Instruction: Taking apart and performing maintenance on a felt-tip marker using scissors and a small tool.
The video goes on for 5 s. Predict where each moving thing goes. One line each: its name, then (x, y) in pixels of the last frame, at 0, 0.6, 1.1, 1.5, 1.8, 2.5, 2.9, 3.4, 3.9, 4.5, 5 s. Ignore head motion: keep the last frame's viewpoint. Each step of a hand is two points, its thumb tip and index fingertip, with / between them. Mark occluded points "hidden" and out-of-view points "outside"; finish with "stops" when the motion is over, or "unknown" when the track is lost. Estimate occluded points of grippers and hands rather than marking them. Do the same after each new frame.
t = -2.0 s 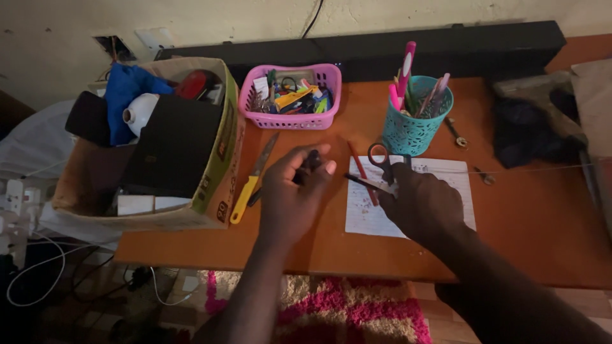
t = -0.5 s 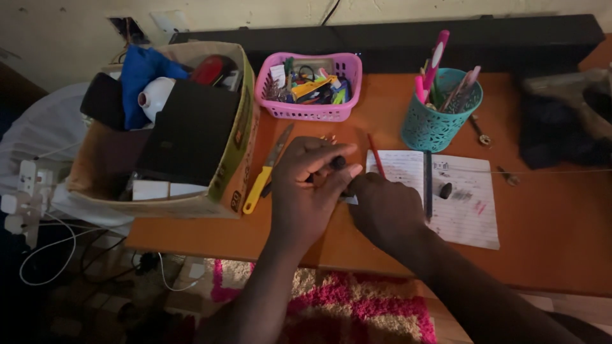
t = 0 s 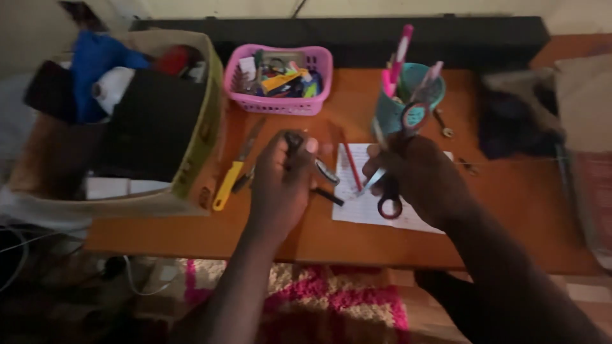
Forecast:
black and red scissors: (392, 161) (489, 148) (483, 147) (469, 148) (464, 143) (439, 134) (432, 136) (423, 135) (424, 147) (447, 163) (432, 170)
black and silver marker: (306, 158) (385, 188) (385, 190) (386, 189) (384, 191) (380, 187) (380, 187) (374, 189) (323, 162) (346, 170) (353, 171)
left hand: (313, 142)/(315, 148) (403, 196)/(398, 185) (401, 196)/(400, 183) (403, 194)/(400, 184) (396, 194)/(394, 189) (396, 196)/(392, 179) (392, 196)/(392, 182) (385, 191)/(380, 192) (335, 153)/(337, 156) (364, 168)/(360, 166) (364, 176)/(364, 171)
right hand: (377, 155)/(376, 160) (455, 121)/(427, 152) (428, 135)/(418, 155) (426, 136)/(418, 159) (419, 136)/(410, 160) (400, 143)/(400, 170) (401, 146)/(398, 160) (388, 144)/(388, 163) (413, 174)/(426, 156) (437, 178)/(445, 176) (421, 182)/(433, 172)

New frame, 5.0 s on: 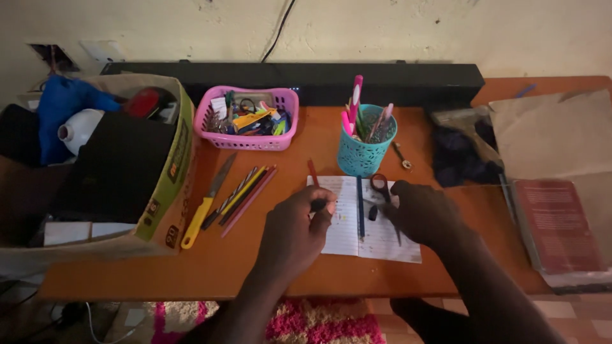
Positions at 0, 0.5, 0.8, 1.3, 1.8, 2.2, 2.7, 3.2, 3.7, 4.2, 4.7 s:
black and red scissors: (388, 204) (432, 207) stops
black and silver marker: (318, 204) (310, 203) (303, 203) (301, 204) (310, 175) (308, 175) (292, 174) (291, 180) (291, 191) (287, 203) (291, 195)
teal pen holder with pens: (365, 140) (365, 140) (356, 150) (361, 140) (351, 149) (357, 146) (346, 152) (335, 136) (299, 137) (310, 147) (322, 148)
left hand: (330, 209)/(330, 204) (328, 203)/(323, 201) (318, 199)/(314, 196) (319, 201)/(315, 197) (339, 175)/(297, 134) (349, 174)/(324, 128) (325, 157)/(318, 135) (274, 142)/(306, 168) (265, 141)/(302, 155) (260, 146)/(299, 140) (281, 145)/(293, 150)
right hand: (385, 211)/(396, 200) (356, 159)/(367, 144) (341, 127)/(360, 105) (376, 132)/(391, 117) (379, 146)/(374, 136) (382, 153)/(380, 132) (374, 155)/(364, 139) (392, 150)/(369, 151) (336, 191)/(326, 144) (303, 213)/(360, 139) (358, 160)/(350, 159)

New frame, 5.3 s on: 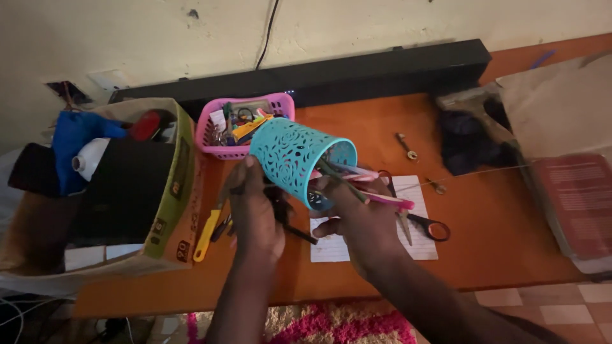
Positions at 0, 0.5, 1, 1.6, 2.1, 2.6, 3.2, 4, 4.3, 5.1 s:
black and silver marker: (278, 204) (277, 213) (278, 218) hidden hidden hidden hidden hidden hidden (272, 195)
teal pen holder with pens: (302, 161) (295, 168) (293, 171) (293, 174) (295, 173) (295, 174) (296, 175) (297, 176) (297, 175) (369, 115)
left hand: (247, 158)/(270, 165) (248, 166)/(276, 165) (248, 165)/(278, 160) (246, 167)/(277, 156) (247, 165)/(284, 158) (246, 169)/(275, 160) (247, 167)/(278, 158) (250, 169)/(277, 159) (249, 168)/(277, 157) (259, 168)/(280, 166)
right hand: (325, 180)/(321, 174) (313, 190)/(311, 178) (299, 201)/(318, 166) (288, 227)/(320, 166) (289, 225)/(323, 164) (289, 224)/(321, 165) (289, 221)/(312, 169) (289, 221)/(310, 171) (288, 221)/(306, 173) (352, 132)/(379, 101)

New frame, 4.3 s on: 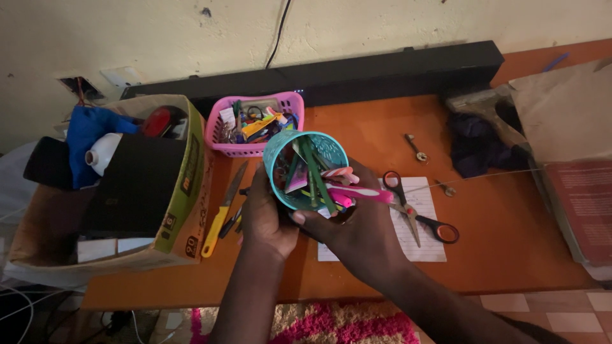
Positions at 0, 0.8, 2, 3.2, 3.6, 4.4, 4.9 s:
black and silver marker: hidden (279, 191) (219, 204) (212, 194) (214, 193) (316, 212) (315, 203)
teal pen holder with pens: (305, 171) (378, 113) (380, 118) stops
pink plastic basket: (253, 123) (253, 123) (253, 123) (256, 135) stops
small blue-handled metal tool: hidden hidden hidden hidden (241, 98) (348, 172) (353, 182)
left hand: (257, 164)/(284, 154) (267, 163)/(287, 162) (204, 178)/(222, 175) (191, 172)/(205, 164) (191, 169)/(203, 161) (344, 188)/(353, 201) (328, 177)/(344, 201)
right hand: (297, 216)/(316, 169) (361, 130)/(389, 99) (280, 166)/(272, 130) (265, 124)/(258, 109) (245, 83)/(241, 76) (355, 181)/(360, 146) (361, 185)/(352, 165)

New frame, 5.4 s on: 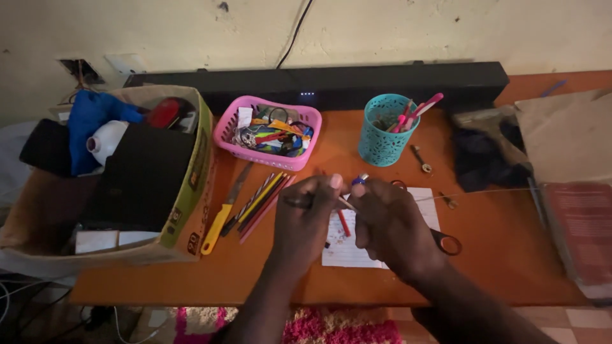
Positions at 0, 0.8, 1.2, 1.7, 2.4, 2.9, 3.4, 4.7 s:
black and silver marker: (306, 200) (300, 199) (304, 207) (304, 196) (295, 187) (291, 191) (295, 204) (284, 207)
small blue-handled metal tool: (355, 189) (376, 211) (376, 200) (374, 211) (381, 197) (363, 211) (327, 219) (324, 256)
left hand: (336, 181)/(342, 202) (311, 175)/(329, 196) (340, 194)/(339, 203) (336, 187)/(332, 202) (305, 191)/(311, 158) (283, 161)/(296, 160) (291, 167)/(286, 165) (247, 169)/(269, 163)
right hand: (356, 189)/(348, 212) (348, 212)/(350, 205) (370, 175)/(369, 212) (367, 177)/(359, 214) (389, 172)/(370, 194) (355, 205)/(339, 219) (332, 230)/(324, 219) (319, 253)/(307, 232)

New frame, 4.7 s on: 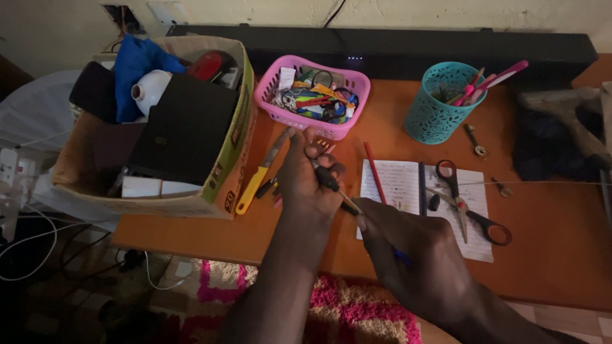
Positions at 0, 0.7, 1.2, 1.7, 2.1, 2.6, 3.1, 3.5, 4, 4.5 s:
black and silver marker: (323, 175) (327, 178) (328, 180) (330, 183) (335, 187) (334, 188) (334, 185) (339, 183) (342, 176) (339, 175)
small blue-handled metal tool: (373, 227) (361, 208) (352, 207) (357, 209) (356, 209) (356, 212) (355, 209) (363, 207) (366, 198) (368, 195)
left hand: (289, 132)/(311, 128) (285, 132)/(300, 141) (291, 134)/(306, 146) (290, 136)/(307, 148) (301, 139)/(315, 151) (304, 140)/(312, 153) (303, 139)/(313, 153) (310, 137)/(317, 150) (320, 136)/(324, 146) (319, 133)/(323, 144)
right hand: (368, 224)/(355, 201) (370, 205)/(359, 218) (369, 230)/(354, 201) (370, 214)/(352, 215) (373, 234)/(358, 211) (370, 224)/(350, 218) (367, 215)/(356, 229) (374, 213)/(356, 211) (375, 208)/(362, 197) (382, 207)/(368, 199)

